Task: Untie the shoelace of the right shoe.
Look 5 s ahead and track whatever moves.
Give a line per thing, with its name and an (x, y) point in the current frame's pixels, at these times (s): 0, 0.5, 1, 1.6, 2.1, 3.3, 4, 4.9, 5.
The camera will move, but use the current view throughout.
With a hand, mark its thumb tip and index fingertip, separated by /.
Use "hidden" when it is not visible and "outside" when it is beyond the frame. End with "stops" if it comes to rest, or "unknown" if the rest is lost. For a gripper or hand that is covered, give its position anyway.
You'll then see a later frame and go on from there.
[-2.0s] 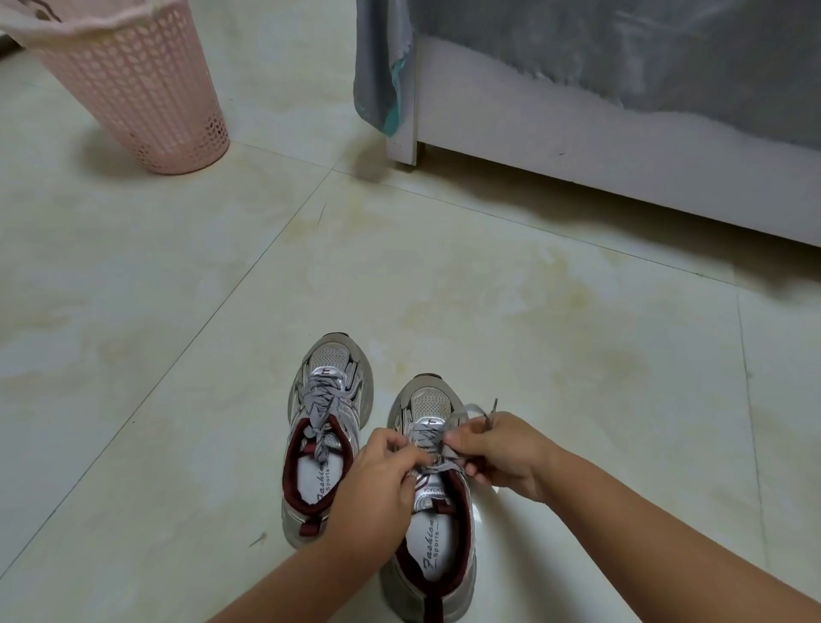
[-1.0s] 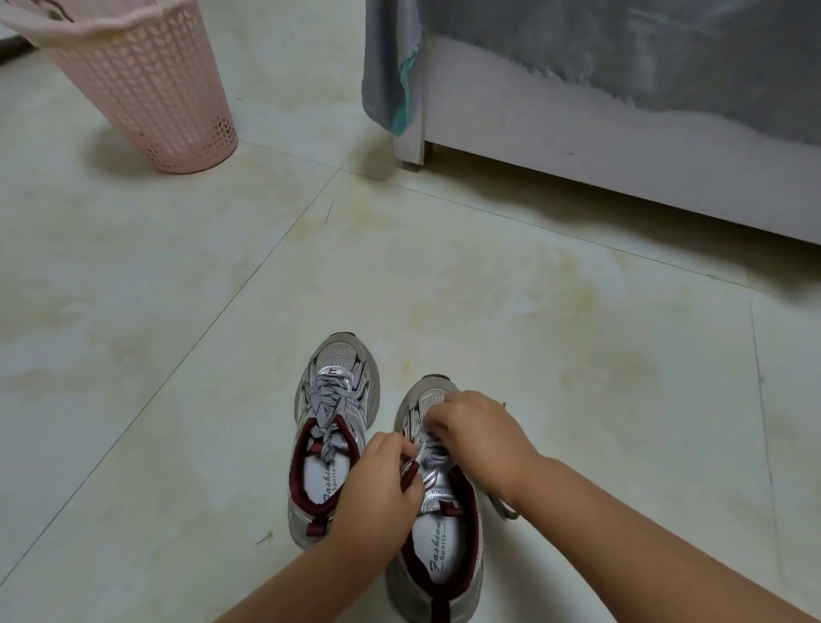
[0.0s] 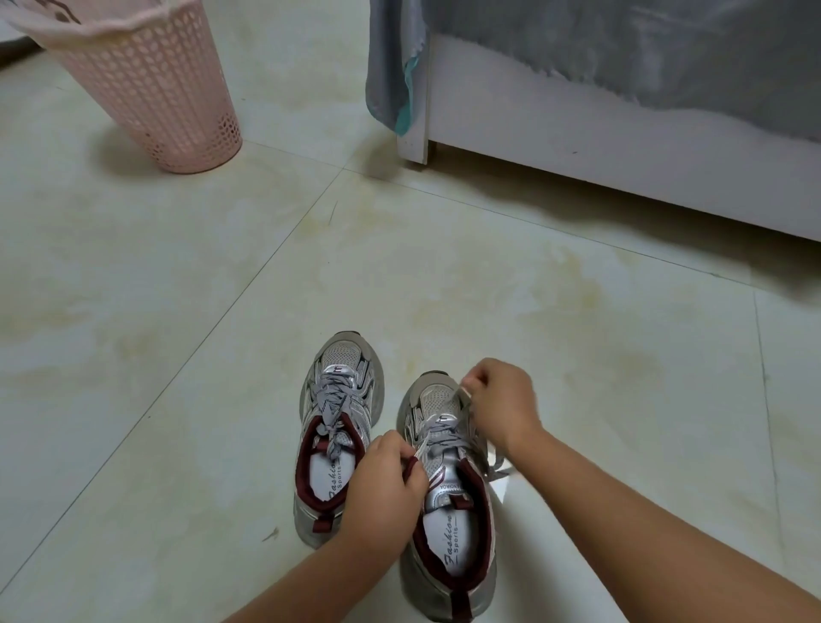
grey shoelace: (455, 437) (457, 435) (447, 449) (467, 446) (481, 441) (450, 448) (462, 443) (480, 438) (489, 433)
left hand: (414, 451)/(412, 452) (420, 450)/(418, 453) (425, 451)/(421, 454) (428, 449)/(422, 453) (427, 454)/(421, 456) (430, 445)/(435, 420) (428, 450)/(432, 432) (431, 457)/(437, 453) (430, 457)/(434, 453)
right hand: (471, 379)/(462, 386) (472, 380)/(461, 383) (448, 425)/(435, 416) (462, 387)/(452, 393) (464, 355)/(475, 368) (464, 431)/(464, 436) (468, 421)/(471, 419) (494, 425)/(513, 439) (524, 389)/(531, 398)

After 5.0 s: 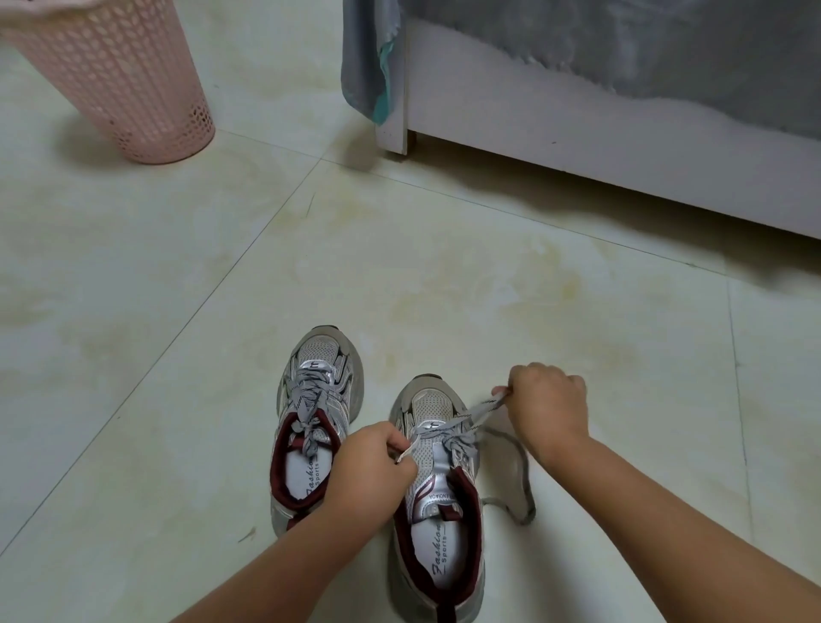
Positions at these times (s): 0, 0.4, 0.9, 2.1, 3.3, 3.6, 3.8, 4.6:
grey shoelace: (468, 425) (458, 437) (455, 435) (423, 449) (474, 476) (449, 443) (467, 446) (473, 455)
right hand: (503, 380)/(510, 389) (455, 438)/(484, 445) (452, 429)/(470, 425) (426, 417)/(428, 418) (440, 418)/(430, 411) (428, 431)/(426, 431) (462, 384)/(459, 392) (448, 396)/(455, 405)

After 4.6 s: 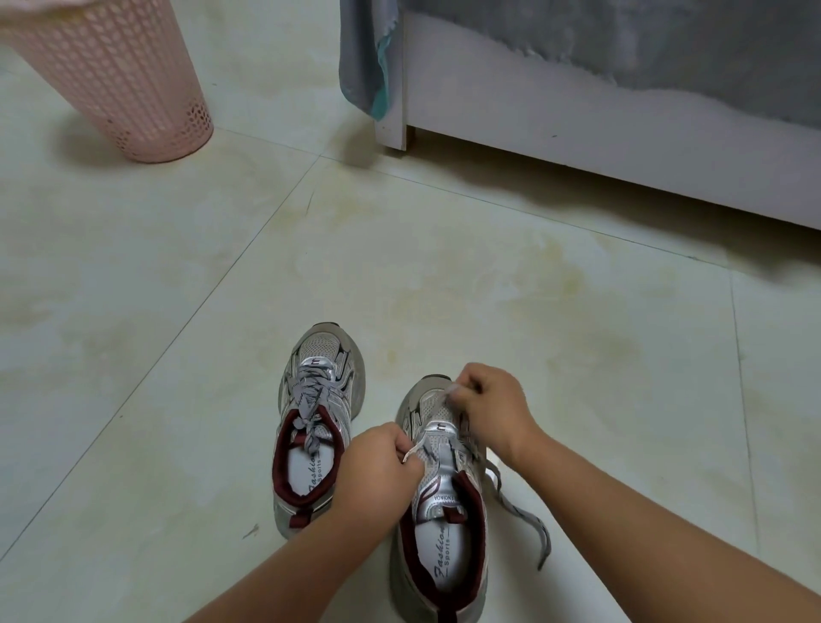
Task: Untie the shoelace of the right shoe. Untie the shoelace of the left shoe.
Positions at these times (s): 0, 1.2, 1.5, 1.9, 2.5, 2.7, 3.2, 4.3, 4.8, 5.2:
grey sneaker with maroon lining: (440, 496) (442, 495) (444, 495) (445, 493) (447, 494) (442, 495) (446, 488) (404, 446) stops
grey sneaker with maroon lining: (316, 426) (316, 426) (316, 426) (316, 426) (316, 426) (316, 426) (316, 426) (298, 474) (291, 474) (285, 477)
grey shoelace: (475, 450) (493, 443) (499, 472) (560, 392) (480, 424) (530, 420) (544, 387) (571, 411) stops
grey shoelace: (310, 396) (310, 396) (310, 396) (310, 396) (310, 396) (310, 396) (310, 396) (310, 396) (289, 419) (302, 427)
left hand: (411, 449)/(413, 455) (413, 450)/(415, 441) (423, 433)/(422, 426) (405, 435)/(409, 431) (408, 435)/(412, 433) (399, 438)/(403, 436) (414, 419)/(416, 422) (283, 479)/(267, 452) (276, 471)/(267, 452) (288, 451)/(281, 464)
right hand: (449, 392)/(457, 400) (496, 402)/(496, 385) (457, 435)/(482, 449) (646, 355)/(632, 359) (452, 432)/(468, 438) (533, 383)/(531, 387) (550, 413)/(553, 424) (314, 452)/(329, 414) (316, 316)/(308, 330) (300, 387)/(290, 385)

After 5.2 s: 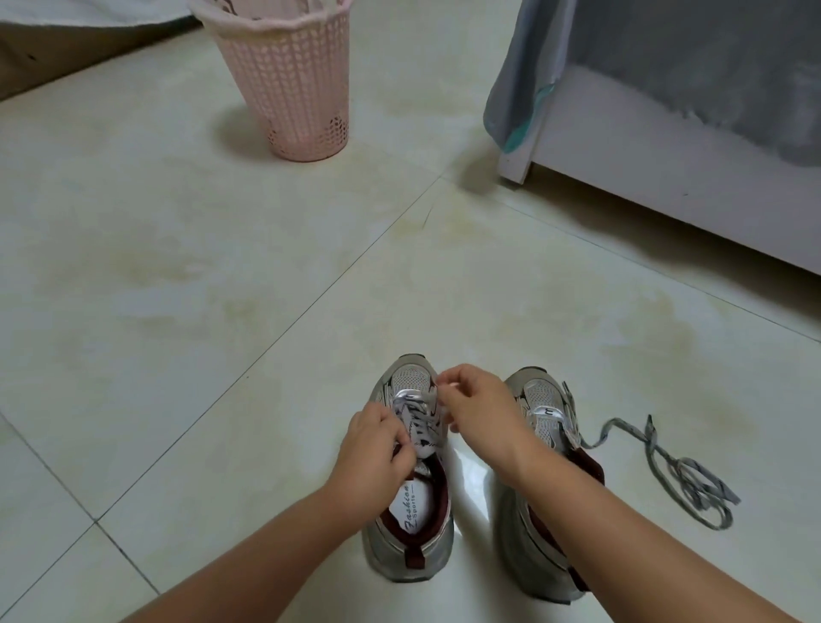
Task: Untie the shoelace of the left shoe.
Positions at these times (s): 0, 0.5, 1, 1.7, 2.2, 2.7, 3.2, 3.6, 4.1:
grey shoelace: (421, 424) (415, 426) (410, 433) (406, 437) (398, 455) (410, 437) (416, 429) (408, 439) (408, 437)
left hand: (411, 443)/(411, 454) (418, 445)/(416, 444) (395, 418)/(412, 426) (357, 446)/(348, 458) (368, 464)/(414, 471) (398, 460)/(399, 452) (393, 451)/(387, 444) (392, 454)/(390, 443) (395, 456)/(394, 447)
right hand: (440, 387)/(429, 383) (415, 441)/(413, 439) (423, 452)/(418, 448) (452, 434)/(447, 443) (397, 429)/(391, 428) (430, 420)/(425, 426) (440, 383)/(436, 389) (427, 402)/(421, 410) (421, 397)/(417, 407)

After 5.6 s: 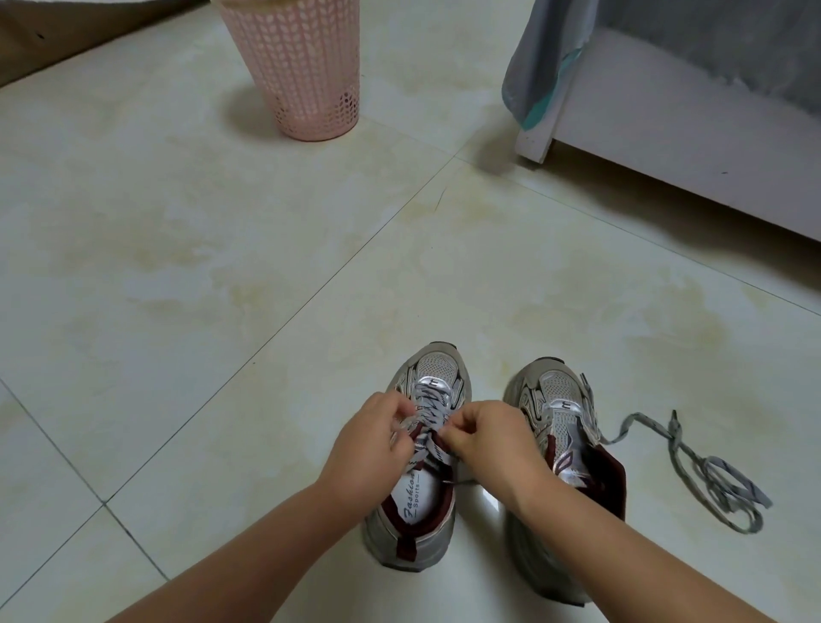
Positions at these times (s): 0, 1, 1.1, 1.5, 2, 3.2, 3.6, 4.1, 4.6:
grey sneaker with maroon lining: (419, 455) (419, 458) (419, 458) (419, 457) (413, 458) (400, 461) stops
grey shoelace: (430, 424) (437, 419) (438, 420) (442, 418) (443, 417) (404, 437) (416, 426) stops
left hand: (404, 426)/(418, 417) (408, 434)/(416, 425) (409, 433)/(416, 424) (403, 435)/(413, 427) (399, 438)/(409, 430) (395, 444)/(392, 441) stops
right hand: (435, 429)/(445, 446) (467, 420)/(473, 415) (454, 414)/(468, 426) (481, 387)/(487, 397) (481, 393)/(486, 416) (414, 415)/(409, 417) (428, 410)/(427, 420) (436, 398)/(430, 412) (422, 399)/(422, 416)

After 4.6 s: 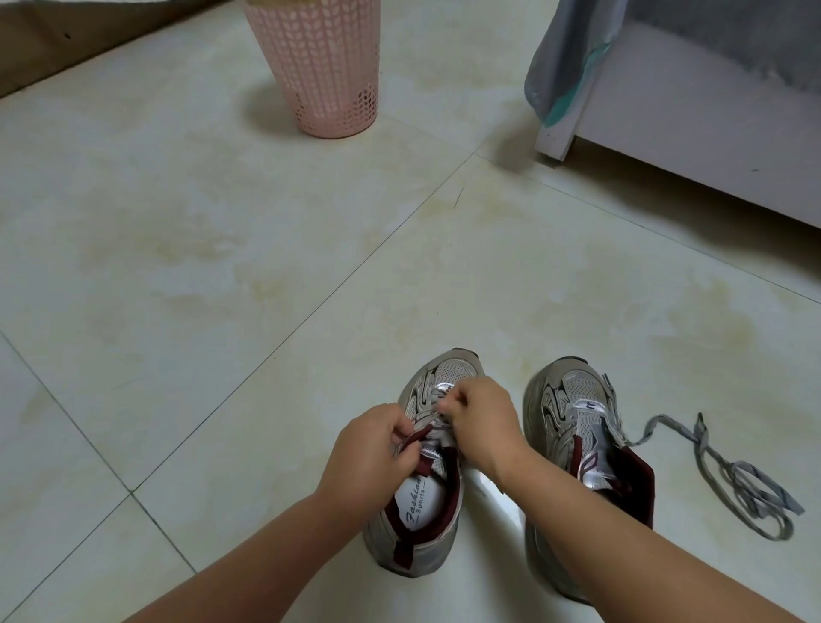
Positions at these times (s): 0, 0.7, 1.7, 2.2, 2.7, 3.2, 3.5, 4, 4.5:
grey shoelace: (440, 421) (450, 422) (446, 420) (454, 419) (445, 435) (437, 447) stops
left hand: (417, 442)/(415, 443) (417, 443)/(416, 443) (414, 445)/(413, 446) (441, 416)/(447, 424) (423, 408)/(400, 447) (421, 442)/(425, 431) (420, 448)/(431, 439) (422, 447)/(435, 444) (421, 440)/(433, 430)
right hand: (444, 397)/(444, 413) (466, 385)/(461, 399) (466, 388)/(461, 400) (484, 379)/(476, 393) (468, 430)/(458, 440) (454, 430)/(455, 443) (452, 405)/(454, 405) (457, 407)/(458, 406) (468, 434)/(470, 443)

